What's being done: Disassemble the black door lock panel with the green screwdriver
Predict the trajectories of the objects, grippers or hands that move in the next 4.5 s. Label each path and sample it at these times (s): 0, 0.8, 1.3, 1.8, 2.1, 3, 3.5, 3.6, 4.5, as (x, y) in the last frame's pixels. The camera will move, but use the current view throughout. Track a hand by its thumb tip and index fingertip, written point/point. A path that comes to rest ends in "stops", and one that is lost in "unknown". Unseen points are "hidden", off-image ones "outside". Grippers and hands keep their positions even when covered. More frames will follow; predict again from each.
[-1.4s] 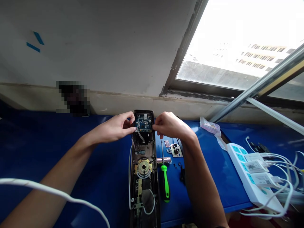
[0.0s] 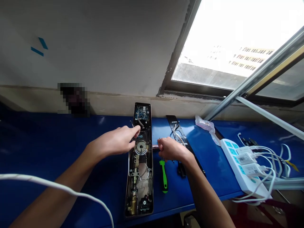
green-handled screwdriver: (163, 169) (159, 155) (159, 153) (159, 153) (159, 153) (159, 153) (159, 153) (159, 155) (162, 137)
left hand: (135, 143)/(134, 141) (133, 142)/(132, 137) (132, 142)/(126, 141) (133, 141)/(129, 141) (133, 142)/(130, 141) (133, 140)/(129, 140) (137, 141)/(134, 142) (137, 141)/(136, 143) (136, 130)/(143, 118)
right hand: (156, 155)/(158, 150) (152, 140)/(153, 135) (152, 137)/(153, 133) (153, 136)/(155, 133) (154, 136)/(157, 136) (157, 135)/(167, 144) (155, 142)/(163, 146) (155, 146)/(162, 148) (160, 138)/(162, 135)

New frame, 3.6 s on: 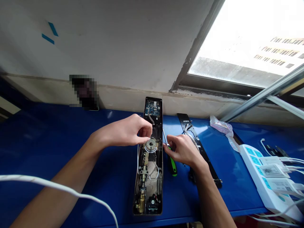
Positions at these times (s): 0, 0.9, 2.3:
green-handled screwdriver: (171, 156) (174, 137) (182, 132)
left hand: (148, 140)/(146, 142) (146, 127)/(154, 115) (155, 144)/(156, 126)
right hand: (166, 146)/(173, 149) (171, 138)/(173, 134) (179, 131)/(181, 128)

